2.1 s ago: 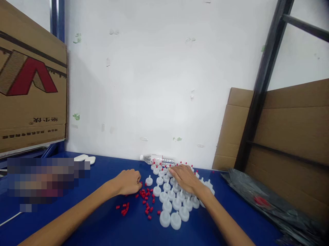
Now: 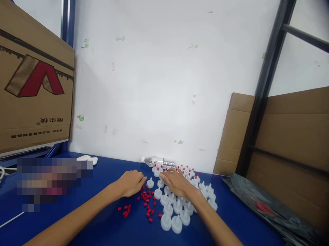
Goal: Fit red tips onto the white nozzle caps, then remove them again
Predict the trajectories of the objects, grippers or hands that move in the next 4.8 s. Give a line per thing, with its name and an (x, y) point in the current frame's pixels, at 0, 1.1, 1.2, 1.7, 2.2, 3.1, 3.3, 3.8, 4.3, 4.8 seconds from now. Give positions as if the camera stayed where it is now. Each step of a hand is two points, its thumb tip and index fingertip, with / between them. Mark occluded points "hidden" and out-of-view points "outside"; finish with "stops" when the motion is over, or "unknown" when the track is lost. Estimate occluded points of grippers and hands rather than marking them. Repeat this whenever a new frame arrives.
white nozzle cap: hidden hidden hidden hidden hidden (151, 169) (149, 167) (164, 166) hidden hidden
left hand: (147, 177)/(141, 186) (137, 149)/(133, 159) (136, 150)/(133, 159) (143, 175)/(144, 177) (147, 179)/(141, 185) (148, 166)/(149, 168) (147, 162)/(145, 172) unknown
right hand: (163, 175)/(162, 182) (165, 157)/(161, 161) (170, 155)/(166, 156) (162, 168)/(164, 174) (158, 169)/(162, 179) (150, 172)/(150, 167) (149, 170)/(148, 170) (165, 163)/(161, 163) (156, 167)/(157, 173) (151, 165)/(153, 168)

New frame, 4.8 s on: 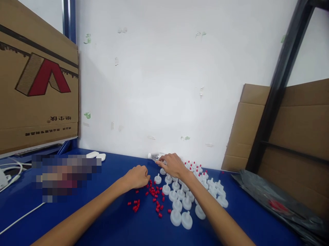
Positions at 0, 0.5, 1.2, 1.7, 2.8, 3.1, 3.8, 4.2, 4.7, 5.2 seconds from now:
white nozzle cap: (161, 163) (154, 161) hidden hidden hidden hidden hidden hidden hidden hidden
white nozzle cap: hidden hidden hidden hidden hidden (163, 159) (170, 165) hidden hidden hidden
white nozzle cap: hidden hidden hidden hidden hidden hidden hidden hidden (169, 157) (159, 162)
left hand: (148, 177)/(145, 182) (153, 158)/(151, 165) (141, 171)/(140, 175) (148, 178)/(147, 181) (150, 154)/(149, 163) (144, 155)/(144, 164) (139, 171)/(143, 172) (140, 174)/(144, 174) (150, 163)/(151, 166) (155, 160)/(151, 166)
right hand: (158, 161)/(160, 164) (153, 164)/(151, 159) (160, 162)/(161, 167) (163, 161)/(169, 168) (155, 160)/(150, 163) (164, 156)/(163, 160) (170, 162)/(166, 162) (173, 165)/(174, 162) (167, 156)/(165, 155) (155, 166)/(153, 162)

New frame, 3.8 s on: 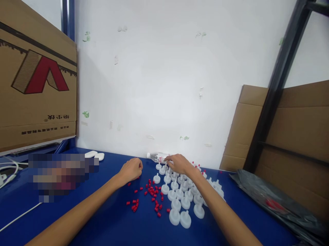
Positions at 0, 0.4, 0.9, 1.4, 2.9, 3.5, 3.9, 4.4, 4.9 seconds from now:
white nozzle cap: hidden hidden (168, 157) (158, 161) hidden hidden hidden hidden hidden
white nozzle cap: hidden hidden hidden hidden hidden (163, 160) (158, 161) (177, 156) hidden
left hand: (138, 171)/(142, 172) (139, 173)/(143, 174) (149, 163)/(150, 166) (154, 160)/(151, 166) (144, 170)/(144, 173) (155, 160)/(152, 163) (154, 159)/(150, 166) (153, 163)/(150, 169) (145, 169)/(147, 172)
right hand: (169, 161)/(165, 162) (172, 165)/(173, 162) (167, 156)/(165, 154) (154, 166)/(152, 162) (176, 163)/(178, 159) (162, 159)/(160, 157) (155, 165)/(153, 161) (175, 156)/(174, 154) (176, 164)/(176, 159)

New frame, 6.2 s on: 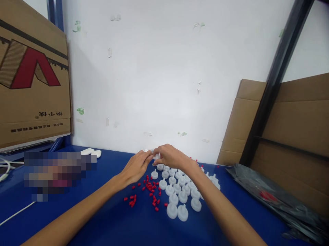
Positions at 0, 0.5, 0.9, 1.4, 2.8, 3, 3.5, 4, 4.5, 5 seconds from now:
white nozzle cap: (156, 156) (172, 145) (182, 160) hidden hidden hidden hidden hidden hidden hidden
white nozzle cap: hidden hidden hidden hidden (165, 165) (178, 157) (188, 163) hidden hidden hidden
white nozzle cap: hidden hidden hidden hidden hidden hidden hidden hidden (192, 154) (163, 162)
small red tip: (153, 156) (142, 154) hidden hidden hidden hidden hidden hidden hidden hidden
left hand: (153, 156)/(151, 163) (146, 147)/(144, 156) (148, 161)/(147, 164) (147, 163)/(149, 167) (160, 160)/(157, 170) (155, 154)/(149, 166) (145, 165)/(146, 168) (146, 170)/(146, 173) (151, 161)/(150, 167) (161, 162)/(157, 171)
right hand: (154, 165)/(153, 158) (169, 146)/(169, 145) (182, 157)/(183, 157) (182, 160)/(181, 160) (160, 165)/(159, 162) (177, 156)/(175, 156) (187, 160)/(187, 161) (193, 164)/(195, 165) (191, 151)/(190, 150) (162, 165)/(159, 165)

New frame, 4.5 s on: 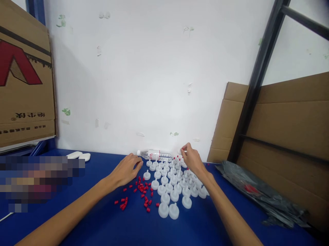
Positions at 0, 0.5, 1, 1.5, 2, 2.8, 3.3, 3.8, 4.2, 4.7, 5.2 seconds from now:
white nozzle cap: (184, 153) (154, 162) (185, 163) hidden hidden hidden hidden hidden hidden hidden hidden
white nozzle cap: hidden hidden hidden hidden hidden hidden hidden (191, 165) (159, 167) (154, 165) (153, 162)
small red tip: hidden hidden hidden hidden hidden hidden hidden (190, 159) (156, 163) hidden hidden
left hand: (143, 162)/(142, 169) (152, 163)/(148, 172) (142, 166)/(138, 172) (138, 171)/(138, 176) (143, 162)/(146, 164) (147, 160)/(142, 171) (140, 166)/(138, 171) (140, 169)/(137, 175) (153, 168)/(150, 168) (152, 164)/(149, 173) (152, 162)/(149, 172)
right hand: (182, 150)/(181, 149) (153, 166)/(151, 166) (186, 159)/(187, 160) (186, 166)/(187, 166) (179, 154)/(177, 153) (181, 154)/(182, 153) (184, 169)/(186, 168) (190, 163)/(190, 162) (159, 166)/(156, 164) (153, 169)/(152, 167) (152, 171)/(151, 166)

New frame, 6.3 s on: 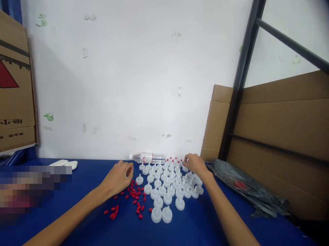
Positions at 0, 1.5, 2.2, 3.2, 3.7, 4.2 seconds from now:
left hand: (132, 170)/(131, 177) (142, 172)/(141, 180) (135, 172)/(133, 178) (143, 171)/(141, 176) (141, 161)/(133, 173) (131, 165)/(129, 172)
right hand: (185, 164)/(186, 163) (144, 178)/(143, 176) (181, 159)/(186, 167) (145, 175)/(147, 177) (154, 166)/(150, 172) (182, 155)/(182, 161)

